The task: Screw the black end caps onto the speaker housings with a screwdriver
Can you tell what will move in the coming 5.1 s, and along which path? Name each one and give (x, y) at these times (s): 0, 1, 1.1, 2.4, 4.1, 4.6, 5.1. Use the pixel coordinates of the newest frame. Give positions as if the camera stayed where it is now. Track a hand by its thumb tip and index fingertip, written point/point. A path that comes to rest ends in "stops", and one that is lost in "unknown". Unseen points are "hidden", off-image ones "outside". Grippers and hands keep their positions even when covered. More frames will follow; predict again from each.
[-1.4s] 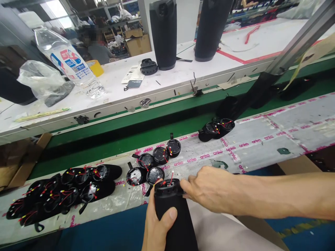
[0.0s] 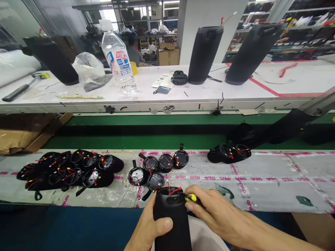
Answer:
yellow and black hand tool: (192, 198) (187, 207) (187, 207) (187, 209) (180, 209) hidden hidden
black cylindrical speaker housing: (172, 223) (169, 223) (169, 224) (173, 227) (166, 226) (162, 223) (165, 222)
left hand: (169, 217)/(172, 189) (172, 210)/(161, 183) (174, 210)/(162, 183) (177, 207)/(162, 183) (165, 200)/(149, 184) (165, 201)/(146, 186) (161, 195)/(148, 183)
right hand: (190, 203)/(185, 199) (185, 207)/(189, 206) (186, 208)/(191, 207) (190, 203)/(191, 203) (184, 211)/(185, 213) unknown

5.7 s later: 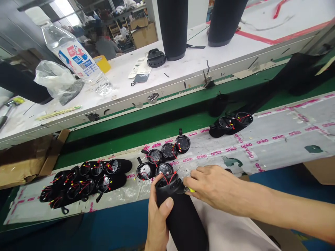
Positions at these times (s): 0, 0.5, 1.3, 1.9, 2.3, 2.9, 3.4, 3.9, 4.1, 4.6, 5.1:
yellow and black hand tool: (191, 190) (193, 192) (195, 194) (199, 194) (208, 185) (211, 136) (206, 104) (226, 105) (242, 125) (208, 167) (202, 182)
black cylindrical speaker housing: (181, 214) (183, 216) (185, 215) (189, 213) (183, 205) (185, 169) (179, 165) stops
black cylindrical speaker housing: (217, 106) (217, 106) (217, 106) (217, 106) (217, 106) (217, 106) (207, 105) (212, 106) (225, 147) (191, 190) (187, 208)
left hand: (171, 195)/(161, 174) (179, 200)/(165, 175) (184, 200)/(167, 176) (189, 199)/(169, 174) (170, 192)/(163, 171) (184, 169)/(182, 153) (177, 171)/(180, 157) (188, 162)/(181, 150) (196, 160)/(191, 138) (176, 183)/(176, 158) (176, 196)/(176, 167)
right hand: (191, 188)/(192, 188) (195, 186)/(195, 187) (202, 186)/(199, 189) (199, 190)/(200, 186) (205, 189)/(200, 185) (206, 137)/(207, 137) (205, 109)/(207, 106) (221, 110)/(222, 110) (233, 141)/(240, 136) (207, 171)/(204, 169) (201, 183)/(205, 184)

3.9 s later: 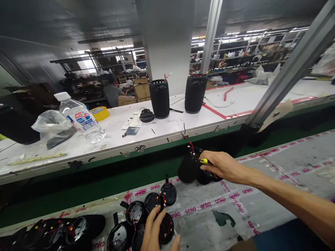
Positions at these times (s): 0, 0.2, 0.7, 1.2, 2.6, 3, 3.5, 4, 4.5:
yellow and black hand tool: (205, 161) (214, 192) (191, 243) outside outside outside outside outside outside
black cylindrical speaker housing: (191, 165) (191, 230) outside outside outside outside outside outside outside
left hand: (173, 229)/(166, 208) (175, 233)/(175, 196) outside/(160, 221) outside/(158, 236) outside outside/(145, 250) outside/(146, 248) outside outside/(145, 250)
right hand: (201, 165)/(202, 165) (208, 212)/(215, 204) (189, 250)/(187, 245) outside outside outside outside outside outside

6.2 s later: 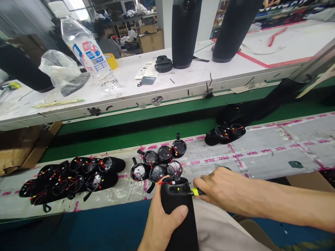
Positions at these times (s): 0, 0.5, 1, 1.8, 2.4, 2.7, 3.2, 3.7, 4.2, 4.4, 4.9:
yellow and black hand tool: (196, 192) (192, 192) (190, 192) (190, 195) (188, 189) (186, 195) (184, 196) (183, 198) (180, 200) (179, 202) (180, 196)
black cylindrical speaker housing: (179, 215) (178, 214) (171, 214) (175, 218) (170, 217) (169, 219) (168, 219) (169, 217) (165, 217) (166, 219) (167, 220)
left hand: (184, 208)/(169, 176) (162, 201)/(172, 174) (162, 201)/(159, 173) (177, 207)/(165, 178) (158, 201)/(159, 177) (158, 204)/(158, 181) (164, 204)/(155, 181) (166, 202)/(149, 183) (165, 199)/(146, 184) (156, 197)/(149, 184) (159, 203)/(153, 181)
right hand: (195, 194)/(201, 192) (192, 195)/(192, 188) (192, 196)/(193, 192) (193, 194)/(197, 192) (187, 193)/(189, 190) (189, 199)/(192, 196) (187, 199)/(191, 195) (193, 199)/(192, 201) (188, 201)/(187, 204) (183, 202)/(186, 201) (185, 195)/(186, 194)

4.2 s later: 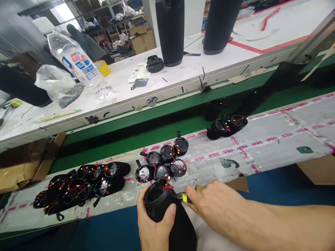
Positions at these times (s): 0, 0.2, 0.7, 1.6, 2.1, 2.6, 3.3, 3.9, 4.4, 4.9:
yellow and black hand tool: (185, 198) (184, 200) (185, 194) (188, 192) (187, 193) (191, 187) (191, 189) (192, 184) stops
black cylindrical speaker housing: (172, 217) (173, 218) (173, 219) (177, 218) (178, 218) (179, 215) stops
left hand: (169, 199)/(150, 185) (160, 198)/(153, 185) (163, 204)/(157, 181) (172, 203)/(161, 181) (170, 207)/(165, 179) (170, 200)/(171, 174) (164, 196)/(162, 176) (176, 199)/(166, 174) (177, 198)/(170, 174) (176, 197)/(170, 174)
right hand: (193, 198)/(193, 201) (188, 200)/(191, 198) (189, 193)/(190, 192) (198, 187)/(195, 189) (187, 192)/(191, 188) (190, 192)/(190, 185) (192, 194)/(194, 190) (196, 184)/(196, 182) (193, 188)/(196, 184) (193, 188)/(197, 185)

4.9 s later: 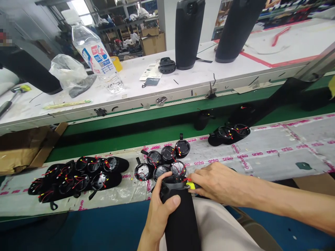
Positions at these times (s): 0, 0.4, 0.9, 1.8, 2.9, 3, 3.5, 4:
yellow and black hand tool: (191, 185) (192, 186) (193, 186) (192, 184) (217, 129) (207, 123) (188, 120) (242, 131)
black cylindrical speaker housing: (180, 213) (180, 213) (180, 213) (180, 210) (199, 163) (197, 163) (192, 162) (192, 162)
black cylindrical speaker housing: (202, 120) (202, 120) (202, 120) (202, 120) (202, 120) (202, 120) (197, 109) hidden
left hand: (178, 195)/(171, 173) (180, 195)/(172, 173) (181, 195)/(172, 173) (179, 192)/(170, 171) (201, 168)/(203, 153) (199, 167)/(201, 153) (194, 165)/(192, 157) (184, 154)/(184, 143)
right hand: (193, 189)/(198, 186) (193, 189)/(197, 187) (195, 188)/(199, 185) (194, 187)/(199, 184) (212, 131)/(214, 132) (204, 127)/(205, 123) (192, 122)/(191, 121) (230, 142)/(226, 137)

